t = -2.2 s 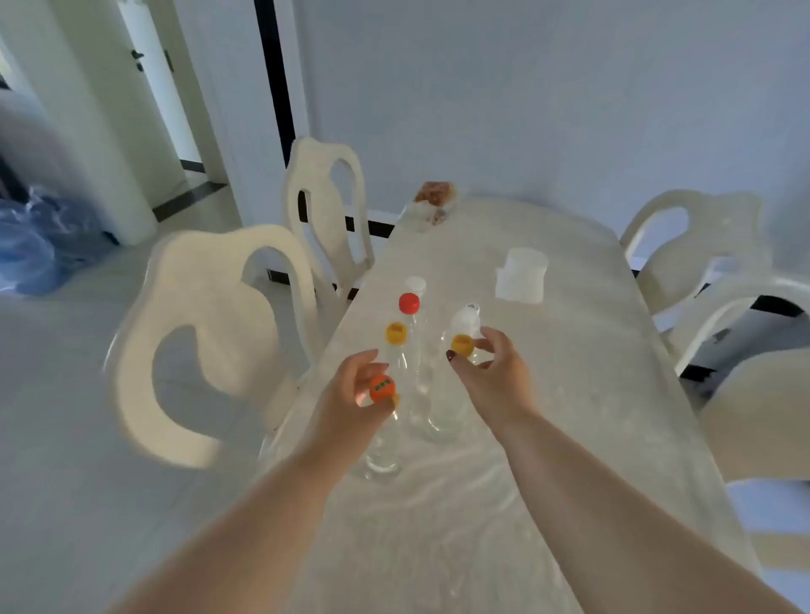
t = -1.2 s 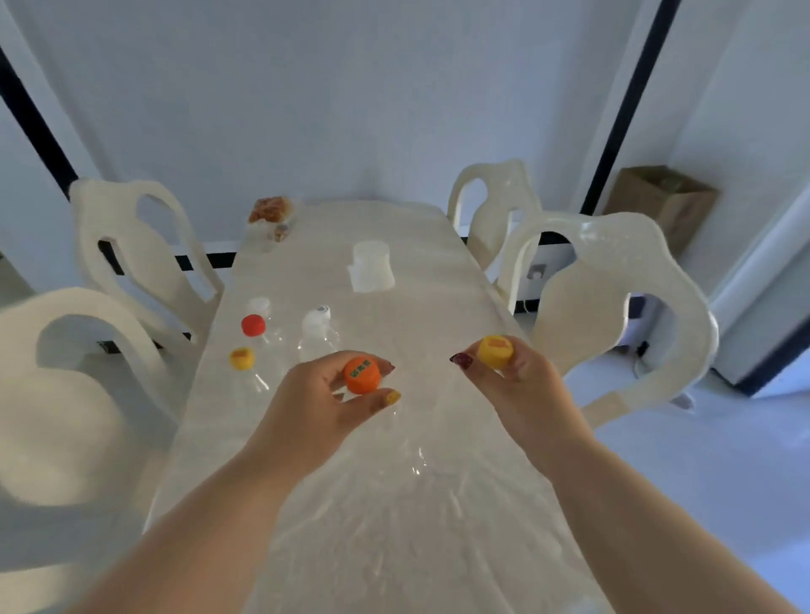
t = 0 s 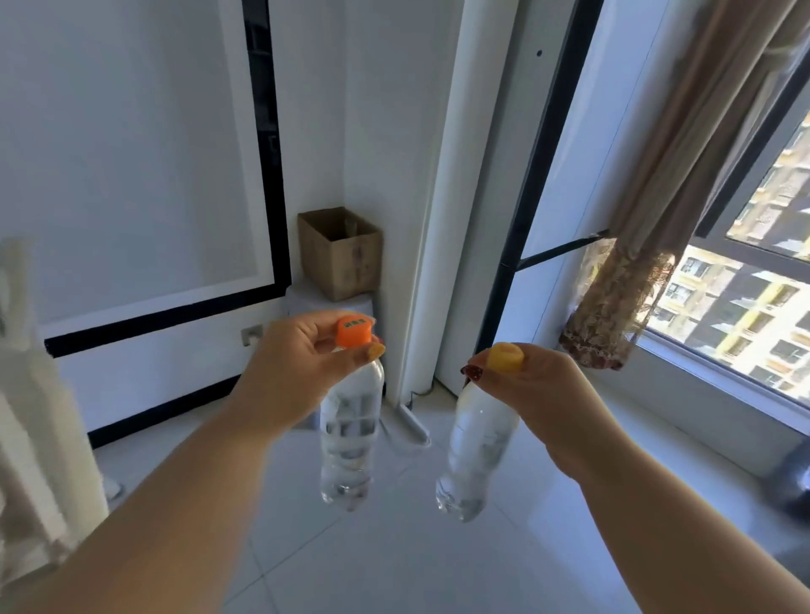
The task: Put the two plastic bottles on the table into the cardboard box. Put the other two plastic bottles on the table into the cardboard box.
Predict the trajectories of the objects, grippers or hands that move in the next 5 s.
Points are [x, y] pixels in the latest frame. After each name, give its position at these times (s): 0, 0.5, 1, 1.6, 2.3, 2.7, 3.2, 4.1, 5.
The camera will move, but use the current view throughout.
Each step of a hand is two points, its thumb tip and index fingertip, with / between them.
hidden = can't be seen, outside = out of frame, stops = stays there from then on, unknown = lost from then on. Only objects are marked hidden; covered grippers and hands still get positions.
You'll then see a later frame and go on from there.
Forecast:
clear bottle with orange cap: [349, 415] [378, 222] [349, 171] [328, 173] [319, 220] stops
clear bottle with yellow cap: [478, 437] [427, 233] [377, 183] [345, 183] [336, 218] stops
left hand: [378, 350]/[376, 325] [382, 203]/[377, 196] [354, 163]/[351, 155] [332, 172]/[329, 166] [321, 221]/[319, 217] [313, 222]/[314, 220] [319, 199]/[311, 192] [287, 179]/[259, 144] unknown
right hand: [470, 368]/[468, 370] [417, 210]/[419, 216] [370, 171]/[372, 175] [342, 178]/[342, 181] [334, 219]/[333, 217] [334, 218]/[334, 216] [332, 200]/[332, 195] [331, 169]/[324, 151] [128, 401]/[112, 268]

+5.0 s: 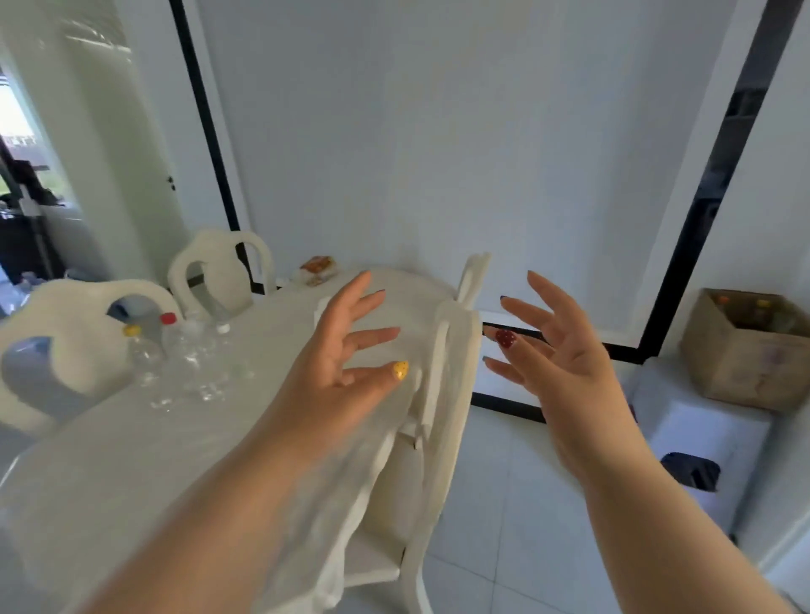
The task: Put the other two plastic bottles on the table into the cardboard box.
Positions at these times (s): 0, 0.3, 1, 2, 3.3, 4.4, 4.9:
clear bottle with yellow cap: [148, 367] [148, 367] [148, 367] [136, 371] [292, 601] [805, 313] [786, 250]
curvy clear bottle with white cap: [202, 363] [202, 363] [202, 363] [191, 368] outside outside outside
left hand: [404, 366]/[375, 272] [121, 410]/[95, 312] [39, 342]/[27, 303] [128, 345]/[131, 340] [320, 564]/[355, 521] outside [798, 238]/[802, 222]
right hand: [505, 337]/[529, 274] [247, 370]/[277, 301] [93, 326]/[115, 295] [168, 343]/[183, 339] outside outside outside

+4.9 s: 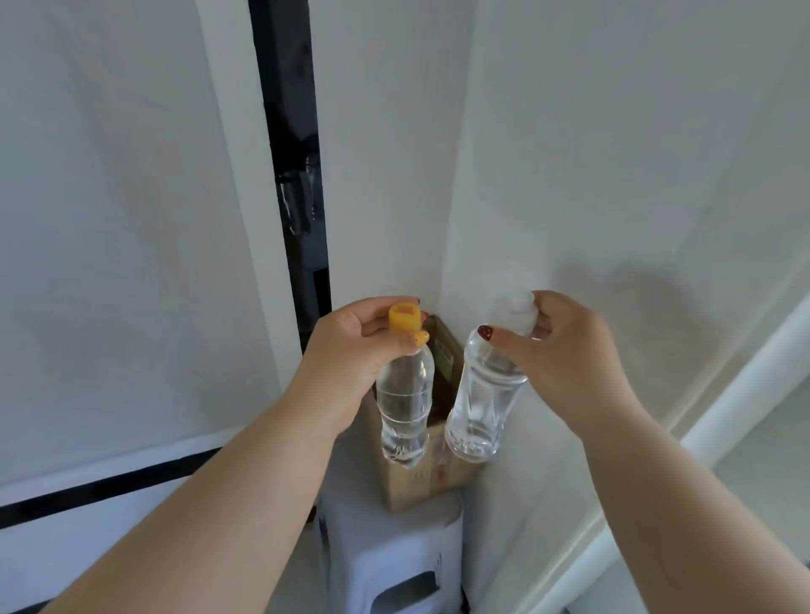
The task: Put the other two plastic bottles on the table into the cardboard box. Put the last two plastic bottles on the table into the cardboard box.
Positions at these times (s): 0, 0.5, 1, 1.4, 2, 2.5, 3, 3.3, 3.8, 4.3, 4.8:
clear bottle with yellow cap: [404, 389] [404, 334] [398, 375] [393, 383] [393, 381] [390, 387] [390, 387] [390, 387] [390, 387] [390, 387] hidden
curvy clear bottle with white cap: [489, 382] [435, 335] [427, 370] [429, 379] [428, 378] [431, 383] [431, 383] [431, 383] [431, 383] [431, 383] hidden
left hand: [420, 342]/[417, 303] [410, 320]/[404, 303] [397, 367]/[400, 354] [391, 371]/[396, 366] [397, 375]/[397, 362] [347, 308]/[329, 267] outside unknown
right hand: [485, 328]/[503, 305] [428, 322]/[435, 312] [427, 355]/[427, 357] [429, 370]/[427, 369] [427, 375]/[427, 358] [414, 288]/[420, 262] outside/[189, 341] unknown

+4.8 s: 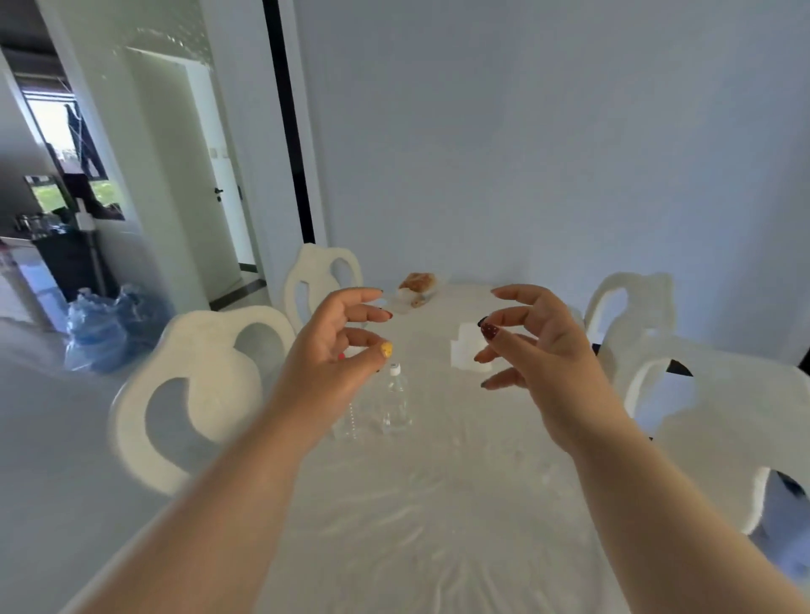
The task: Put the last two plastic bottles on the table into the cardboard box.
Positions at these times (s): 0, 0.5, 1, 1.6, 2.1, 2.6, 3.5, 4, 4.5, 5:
ribbed clear bottle with red cap: [343, 411] [343, 411] [343, 411] [344, 398] [333, 398] [359, 377] outside outside outside outside
wide clear bottle with printed white cap: [396, 399] [396, 399] [396, 399] [389, 397] [381, 390] [413, 402] hidden hidden outside outside
left hand: [385, 348]/[385, 298] [310, 318]/[309, 284] [327, 347]/[330, 325] [345, 372]/[340, 365] [334, 364]/[334, 358] [366, 335]/[365, 321] unknown
right hand: [488, 327]/[493, 294] [383, 307]/[388, 285] [373, 351]/[388, 337] [381, 376]/[398, 368] [378, 363]/[388, 362] [411, 358]/[422, 356] unknown

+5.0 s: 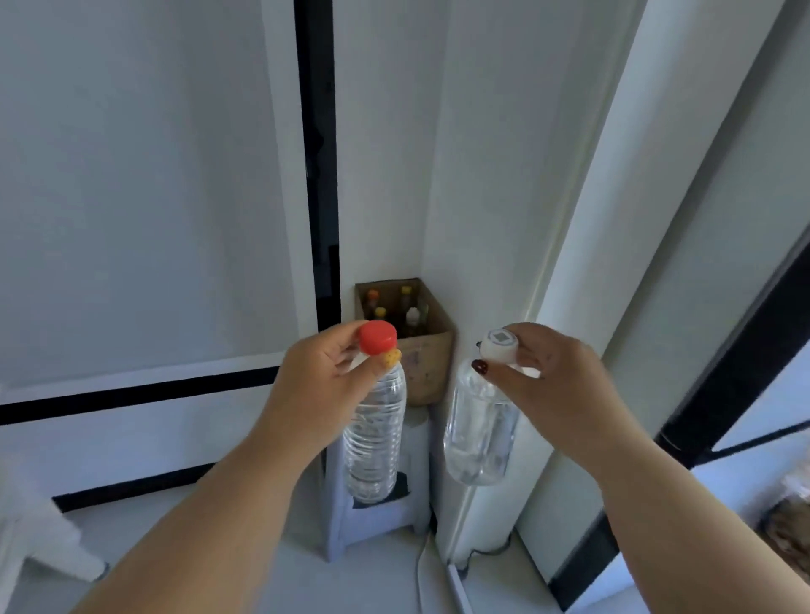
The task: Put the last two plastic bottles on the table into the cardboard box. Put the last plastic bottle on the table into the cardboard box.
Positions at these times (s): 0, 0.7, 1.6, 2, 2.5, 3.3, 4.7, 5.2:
ribbed clear bottle with red cap: [375, 415] [387, 254] [390, 346] [390, 353] [385, 335] [373, 289] hidden hidden
wide clear bottle with printed white cap: [485, 411] [423, 261] [419, 348] [422, 359] [419, 357] [394, 286] hidden hidden
left hand: [401, 357]/[397, 329] [396, 226]/[396, 219] [393, 327]/[393, 324] [389, 330]/[390, 327] [396, 326]/[396, 324] [326, 249]/[308, 216] unknown
right hand: [479, 362]/[481, 347] [422, 242]/[423, 237] [420, 332]/[419, 334] [424, 341]/[422, 344] [418, 342]/[417, 343] [391, 252]/[395, 219] unknown

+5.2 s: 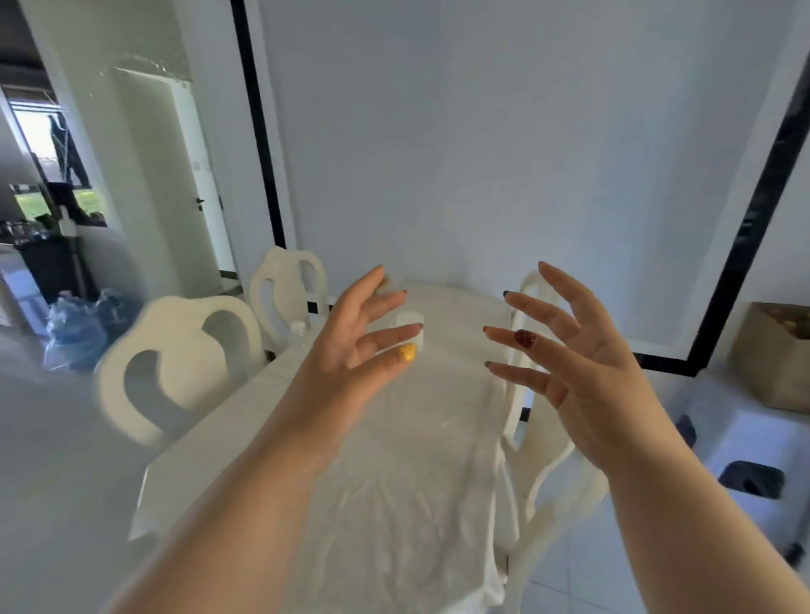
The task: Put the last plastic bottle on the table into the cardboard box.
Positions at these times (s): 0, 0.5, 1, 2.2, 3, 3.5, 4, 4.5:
short clear bottle with wide white cap: [300, 344] [300, 344] [300, 344] [286, 345] [248, 284] [310, 348] [607, 536] outside
left hand: [415, 349]/[388, 270] [223, 303]/[216, 250] [212, 289]/[205, 253] [226, 312]/[231, 287] [243, 308]/[268, 328] [304, 353]/[333, 391] [515, 481]/[571, 570] outside
right hand: [524, 337]/[539, 264] [298, 298]/[321, 251] [256, 285]/[272, 257] [283, 330]/[294, 328] [238, 247]/[255, 252] [296, 300]/[315, 299] [586, 435]/[643, 438] outside

